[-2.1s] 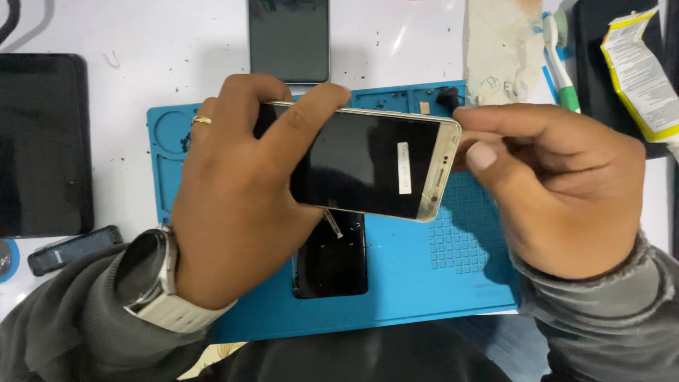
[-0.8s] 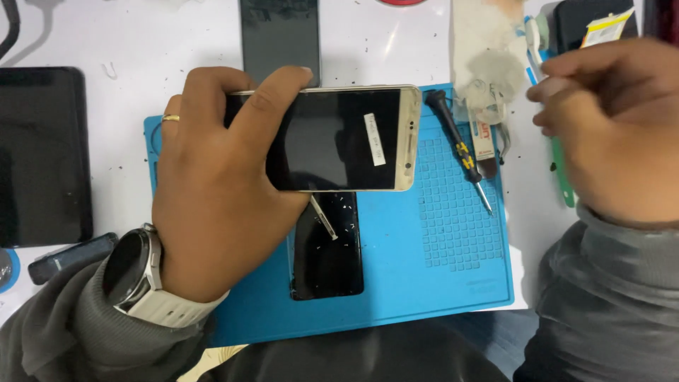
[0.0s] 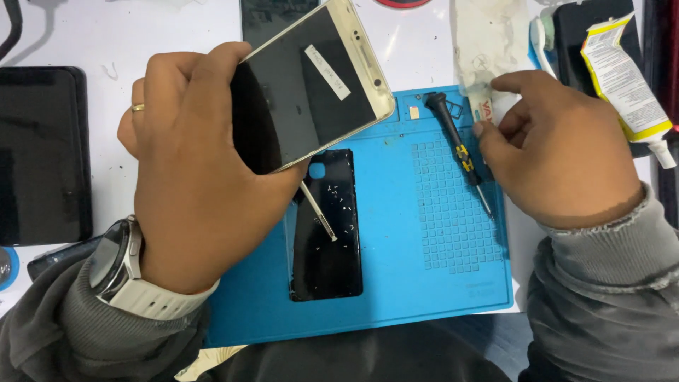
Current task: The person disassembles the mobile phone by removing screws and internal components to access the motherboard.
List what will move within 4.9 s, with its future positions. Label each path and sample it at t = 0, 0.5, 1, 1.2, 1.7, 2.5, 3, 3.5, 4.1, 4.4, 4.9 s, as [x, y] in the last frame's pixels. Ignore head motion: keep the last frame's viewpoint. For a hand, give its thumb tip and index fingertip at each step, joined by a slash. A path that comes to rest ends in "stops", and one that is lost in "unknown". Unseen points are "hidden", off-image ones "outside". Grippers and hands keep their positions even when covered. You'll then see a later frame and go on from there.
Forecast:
Samsung phone body with screen and battery: [281, 104] [353, 198] [366, 204] [358, 200] [337, 183] [354, 195] [353, 197] [366, 202] [358, 202] [358, 208] [368, 213]
curved metal tweezers: [484, 90] [522, 92] [540, 90] [548, 108] [569, 144] [590, 178] [573, 192] [602, 184] [606, 200] [604, 202] [557, 255]
left hand: [316, 140]/[250, 54] [353, 218]/[349, 141] [349, 232]/[348, 150] [357, 228]/[345, 148] [344, 214]/[325, 127] [358, 233]/[342, 133] [352, 228]/[341, 138] [368, 232]/[350, 140] [358, 226]/[353, 137] [353, 231]/[352, 138] [359, 228]/[359, 148]
right hand: [486, 126]/[498, 84] [527, 114]/[531, 92] [544, 97]/[545, 72] [561, 117]/[533, 100] [502, 160]/[528, 139] [508, 154]/[558, 155] [489, 171]/[526, 169] [523, 163]/[571, 161] [538, 182]/[599, 171] [532, 179]/[582, 180] [491, 210]/[507, 165]

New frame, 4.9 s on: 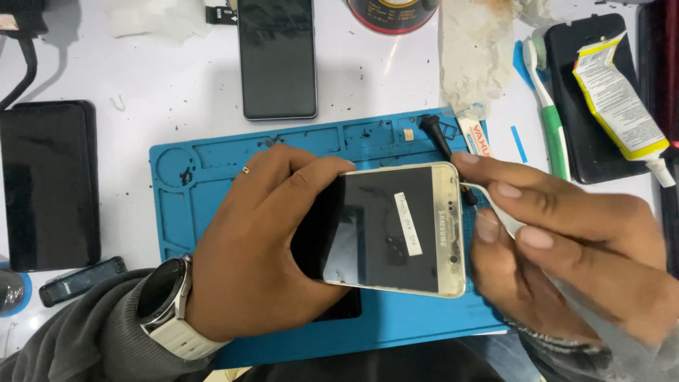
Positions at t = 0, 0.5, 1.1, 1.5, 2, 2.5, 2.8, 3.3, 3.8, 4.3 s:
Samsung phone body with screen and battery: [363, 229] [349, 220] [354, 226] [354, 228] [343, 212] [334, 206] [288, 146] [285, 137] [332, 186] [343, 207]
curved metal tweezers: [552, 271] [595, 190] [568, 213] [580, 190] [489, 174] [490, 190] [481, 193] [400, 220] [487, 116] [469, 115]
small SIM card tray: hidden hidden hidden [455, 202] [443, 192] [442, 187] [417, 200] [328, 254] stops
left hand: [355, 244]/[352, 167] [354, 237]/[342, 160] [347, 247]/[339, 156] [346, 246]/[341, 157] [337, 224]/[329, 150] [322, 218]/[331, 149] [301, 162]/[261, 96] [289, 167]/[256, 94] [342, 215]/[325, 131] [333, 228]/[338, 147]
right hand: [486, 225]/[499, 181] [557, 159]/[513, 157] [494, 191]/[556, 184] [534, 182]/[579, 166] [476, 185]/[449, 174] [458, 183]/[456, 196] [450, 195]/[440, 203] [386, 221]/[376, 215] [494, 126]/[507, 97] [445, 203]/[431, 155]

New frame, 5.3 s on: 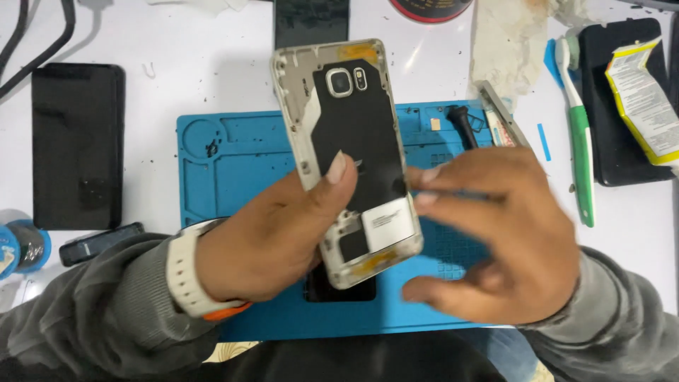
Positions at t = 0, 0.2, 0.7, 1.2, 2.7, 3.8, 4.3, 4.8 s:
Samsung phone body with screen and battery: [348, 164] [348, 160] [350, 158] [360, 168] [266, 97] [319, 110] [333, 107] [392, 141]
gold phone midframe: [348, 164] [356, 159] [372, 156] [385, 165] [510, 70] [448, 176] [441, 186] [420, 189]
blue phone motherboard: hidden hidden hidden hidden [218, 84] [276, 78] [289, 73] [361, 98]
left hand: [349, 161]/[433, 170] [334, 147]/[428, 156] [297, 121]/[407, 128] [286, 103]/[411, 127] [156, 69]/[272, 14] [217, 58]/[349, 20] [237, 63]/[352, 27] [305, 61]/[432, 68]
right hand: [409, 297]/[420, 201] [387, 257]/[386, 215] [401, 262]/[395, 231] [407, 266]/[402, 240] [572, 120]/[592, 47] [451, 269]/[462, 226] [441, 277]/[446, 227] [514, 97]/[537, 68]

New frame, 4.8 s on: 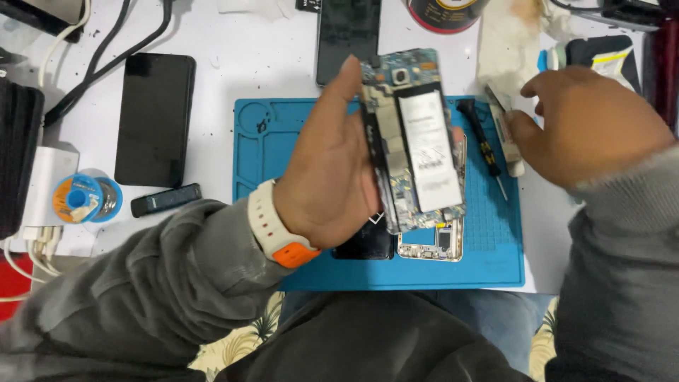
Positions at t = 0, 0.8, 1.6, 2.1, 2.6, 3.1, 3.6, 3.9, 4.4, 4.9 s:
Samsung phone body with screen and battery: [412, 141] [442, 184] [432, 201] [429, 202] [428, 206] [421, 191] [419, 195] [419, 194] [421, 191] [413, 196]
curved metal tweezers: [499, 101] [561, 58] [527, 93] [512, 60] [494, 63] [516, 79] [511, 82] [518, 81] [514, 70] [528, 79]
blue phone motherboard: [388, 106] [434, 145] [436, 170] [432, 171] [430, 175] [421, 164] [420, 167] [420, 165] [418, 161] [401, 166]
left hand: [350, 76]/[444, 86] [353, 106]/[473, 150] [365, 127]/[468, 175] [364, 126]/[465, 176] [369, 124]/[464, 181] [368, 124]/[450, 155] [370, 133]/[452, 161] [371, 133]/[451, 157] [362, 120]/[452, 156] [351, 116]/[448, 157]
right hand: [511, 114]/[531, 92] [571, 77]/[580, 51] [576, 119]/[576, 77] [543, 103]/[552, 67] [516, 94]/[515, 76] [531, 117]/[545, 97] [528, 122]/[545, 95] [526, 115]/[539, 102] [533, 93]/[536, 86] [558, 106]/[560, 76]

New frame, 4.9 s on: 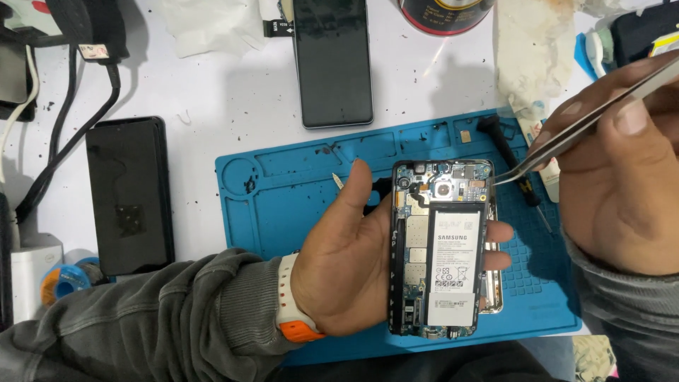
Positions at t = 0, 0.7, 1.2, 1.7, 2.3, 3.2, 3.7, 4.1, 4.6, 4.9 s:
Samsung phone body with screen and battery: [440, 249] [442, 265] [442, 264] [443, 268] [442, 270] [441, 264] [442, 268] stops
curved metal tweezers: [596, 119] [561, 106] [578, 112] [539, 174] [527, 177] [514, 149] [520, 155] [523, 158] [509, 164] [545, 146]
blue phone motherboard: [421, 212] [430, 226] [429, 226] [434, 229] [432, 230] [426, 222] [431, 228] stops
left hand: [352, 169]/[476, 185] [366, 176]/[482, 191] [362, 176]/[482, 192] [364, 182]/[476, 185] [362, 180]/[481, 182] [359, 177]/[473, 172] [367, 179]/[476, 182] [368, 179]/[475, 182] [368, 182]/[474, 182] [417, 208]/[484, 203]
right hand: [619, 110]/[617, 68] [566, 115]/[548, 83] [596, 110]/[569, 78] [557, 173]/[577, 143] [542, 183]/[572, 170] [511, 156]/[537, 131] [508, 157]/[489, 146] [522, 157]/[550, 137] [514, 158]/[546, 139] [556, 139]/[532, 131]

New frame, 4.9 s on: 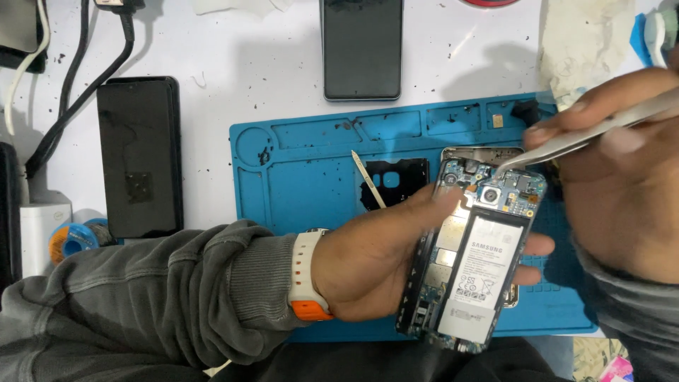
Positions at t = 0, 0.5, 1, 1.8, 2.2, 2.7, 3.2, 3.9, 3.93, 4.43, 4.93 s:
Samsung phone body with screen and battery: [471, 257] [471, 247] [464, 244] [457, 249] [457, 249] [456, 246] [451, 249] [451, 248] [451, 248] [451, 247] [456, 227]
curved metal tweezers: [594, 132] [585, 144] [576, 157] [563, 155] [558, 157] [566, 153] [556, 158] [555, 158] [556, 158] [567, 163] [605, 147]
blue phone motherboard: [458, 215] [455, 208] [451, 205] [451, 212] [451, 212] [453, 209] [462, 217] [455, 211] [455, 211] [461, 214] [472, 189]
left hand: [451, 187]/[517, 190] [451, 185]/[515, 189] [422, 169]/[500, 173] [427, 174]/[510, 193] [422, 174]/[507, 187] [423, 169]/[507, 182] [440, 190]/[498, 191] [431, 178]/[500, 184] [431, 179]/[499, 184] [429, 179]/[497, 185] [410, 153]/[503, 180]
right hand: [608, 125]/[580, 115] [662, 113]/[629, 134] [520, 164]/[514, 154] [510, 190]/[515, 174] [509, 183]/[512, 176] [517, 181]/[521, 167] [494, 203]/[530, 185] [486, 224]/[521, 171] [486, 224]/[521, 171] [496, 220]/[529, 184] [546, 161]/[559, 131]

